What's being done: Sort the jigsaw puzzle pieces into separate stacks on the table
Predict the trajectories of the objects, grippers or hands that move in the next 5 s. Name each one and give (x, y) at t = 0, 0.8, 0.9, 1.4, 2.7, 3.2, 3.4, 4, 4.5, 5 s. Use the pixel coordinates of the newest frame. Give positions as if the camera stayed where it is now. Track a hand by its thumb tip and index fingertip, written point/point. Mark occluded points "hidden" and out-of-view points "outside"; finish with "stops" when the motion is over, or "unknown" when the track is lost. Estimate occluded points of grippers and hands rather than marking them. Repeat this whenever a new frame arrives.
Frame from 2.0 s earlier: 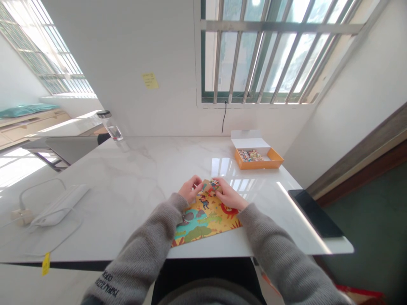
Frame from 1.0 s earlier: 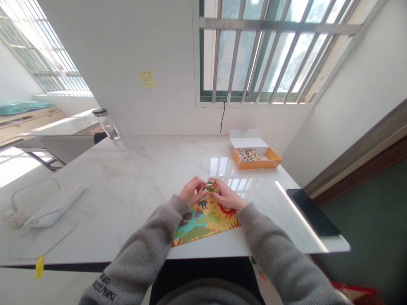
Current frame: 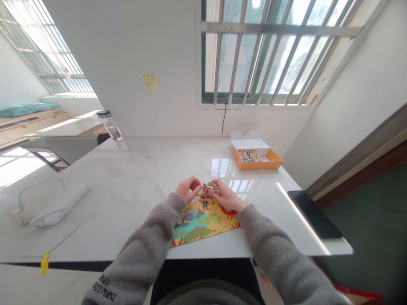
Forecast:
stack of jigsaw pieces: (212, 189) (215, 186) (212, 187) (212, 188) (204, 194) (206, 193) (206, 191) (207, 189) (207, 188) (212, 185)
partly assembled animal jigsaw puzzle: (206, 218) (206, 219) (205, 218) (205, 206) (214, 195) stops
left hand: (202, 188)/(199, 188) (177, 236)/(174, 223) (178, 239)/(175, 223) (182, 220)/(183, 205) (183, 207)/(184, 195) (193, 201)/(192, 192) (197, 198)/(196, 189) (197, 192)/(200, 183) (199, 193)/(195, 192) (190, 190)/(190, 184)
right hand: (210, 193)/(210, 184) (212, 188)/(214, 182) (211, 190)/(212, 182) (210, 190)/(212, 183) (202, 199)/(202, 189) (203, 198)/(202, 190) (205, 196)/(202, 188) (210, 192)/(207, 183) (213, 193)/(208, 182) (216, 190)/(212, 179)

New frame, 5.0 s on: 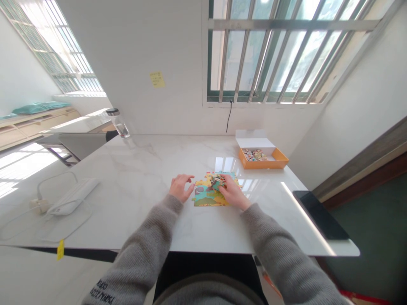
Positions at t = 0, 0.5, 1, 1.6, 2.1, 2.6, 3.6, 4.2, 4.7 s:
stack of jigsaw pieces: (217, 182) (215, 183) (215, 184) (215, 184) (220, 181) (215, 186) (217, 183) (230, 177) (220, 182)
left hand: (195, 187)/(195, 180) (201, 195)/(200, 176) (197, 183)/(192, 181) (203, 189)/(204, 184) (202, 192)/(202, 185) (198, 206)/(205, 190) (206, 195)/(205, 186) (208, 207)/(211, 192) (212, 195)/(213, 192)
right hand: (220, 187)/(217, 176) (219, 188)/(215, 177) (219, 188)/(215, 178) (221, 188)/(215, 177) (221, 185)/(219, 175) (217, 189)/(214, 178) (220, 187)/(217, 175) (230, 181)/(231, 172) (224, 186)/(220, 175)

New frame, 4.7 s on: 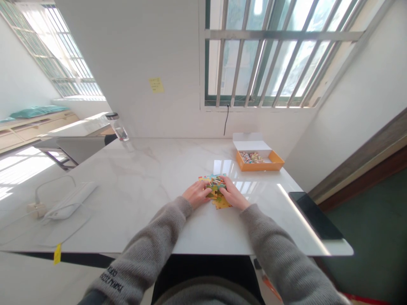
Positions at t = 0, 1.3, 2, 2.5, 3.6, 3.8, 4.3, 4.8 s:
stack of jigsaw pieces: (217, 184) (185, 180) (193, 180) (202, 182) stops
left hand: (209, 197)/(210, 194) (187, 185)/(184, 172) (197, 187)/(192, 171) (206, 189)/(203, 174) (203, 192)/(202, 174) stops
right hand: (221, 188)/(217, 177) (234, 179)/(226, 175) (224, 178)/(221, 175) (224, 176)/(220, 171) (213, 185)/(212, 184) (223, 177)/(220, 175) (223, 180)/(221, 173) (213, 189)/(202, 182)

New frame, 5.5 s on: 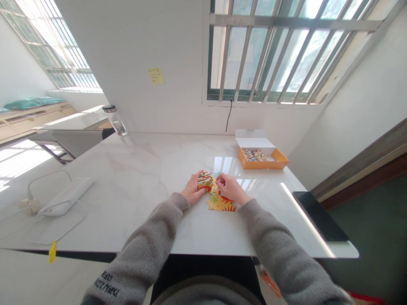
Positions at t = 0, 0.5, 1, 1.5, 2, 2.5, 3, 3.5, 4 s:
stack of jigsaw pieces: (205, 180) (190, 176) (195, 178) (201, 181) (191, 176) (202, 181) (192, 178) (198, 180) (203, 184)
partly assembled animal jigsaw puzzle: (219, 198) (219, 198) (219, 198) (219, 198) (219, 198) (219, 198) (219, 198) (218, 203) (208, 197)
left hand: (204, 189)/(202, 171) (189, 182)/(186, 168) unknown
right hand: (218, 183)/(217, 184) (221, 182)/(221, 172) (226, 172)/(228, 175) (208, 184)/(211, 187) (212, 196)/(212, 180) (210, 188)/(208, 185) (215, 198)/(215, 191) (216, 210)/(216, 194) (213, 202)/(210, 194)

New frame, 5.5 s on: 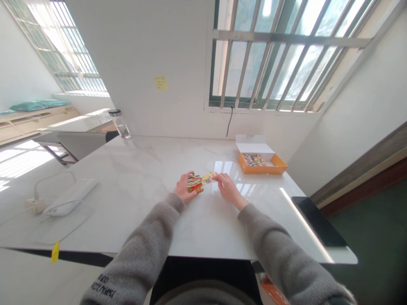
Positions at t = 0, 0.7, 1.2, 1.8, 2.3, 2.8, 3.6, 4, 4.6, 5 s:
stack of jigsaw pieces: (195, 183) (187, 179) (189, 180) (197, 185) (200, 184) (205, 188) (207, 189) (201, 185) (191, 177) (194, 178)
orange puzzle box with white lid: (262, 163) (262, 163) (262, 163) (262, 163) (262, 163) (262, 163) (263, 162) (248, 167) (221, 175) (220, 176)
left hand: (198, 192)/(194, 174) (192, 186)/(184, 170) (191, 187)/(186, 171) (199, 194)/(194, 173) (199, 192)/(197, 174) (204, 198)/(203, 175) (206, 199)/(205, 177) unknown
right hand: (220, 182)/(212, 182) (218, 189)/(215, 183) (211, 194)/(212, 186) (210, 187)/(207, 183) (222, 199)/(222, 191) (211, 181)/(211, 174) (246, 172)/(244, 164) (230, 178)/(225, 171) (207, 197)/(194, 191) (245, 173)/(242, 166)

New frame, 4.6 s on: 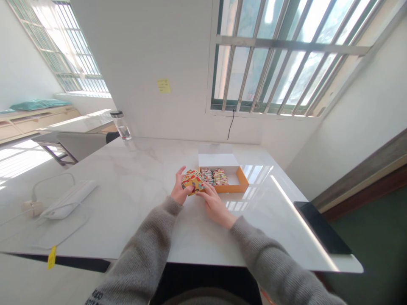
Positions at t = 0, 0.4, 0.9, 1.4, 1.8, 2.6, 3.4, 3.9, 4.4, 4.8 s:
stack of jigsaw pieces: (193, 180) (196, 181) (228, 168) (238, 173) (238, 174) (236, 177) (235, 176) (235, 176) (234, 177) (233, 179)
left hand: (192, 186)/(184, 168) (198, 189)/(190, 170) (229, 174)/(226, 159) (239, 181)/(239, 168) (239, 181)/(238, 169) (238, 179)/(239, 174) (218, 176)/(221, 176) (207, 187)/(210, 186) (203, 184)/(205, 186) (197, 179)/(198, 171)
right hand: (208, 200)/(195, 195) (247, 177)/(244, 170) (247, 177)/(242, 172) (247, 177)/(243, 171) (247, 177)/(243, 171) (246, 177)/(242, 169) (245, 182)/(241, 184) (244, 183)/(240, 185) (241, 182)/(236, 178) (241, 166)/(238, 164)

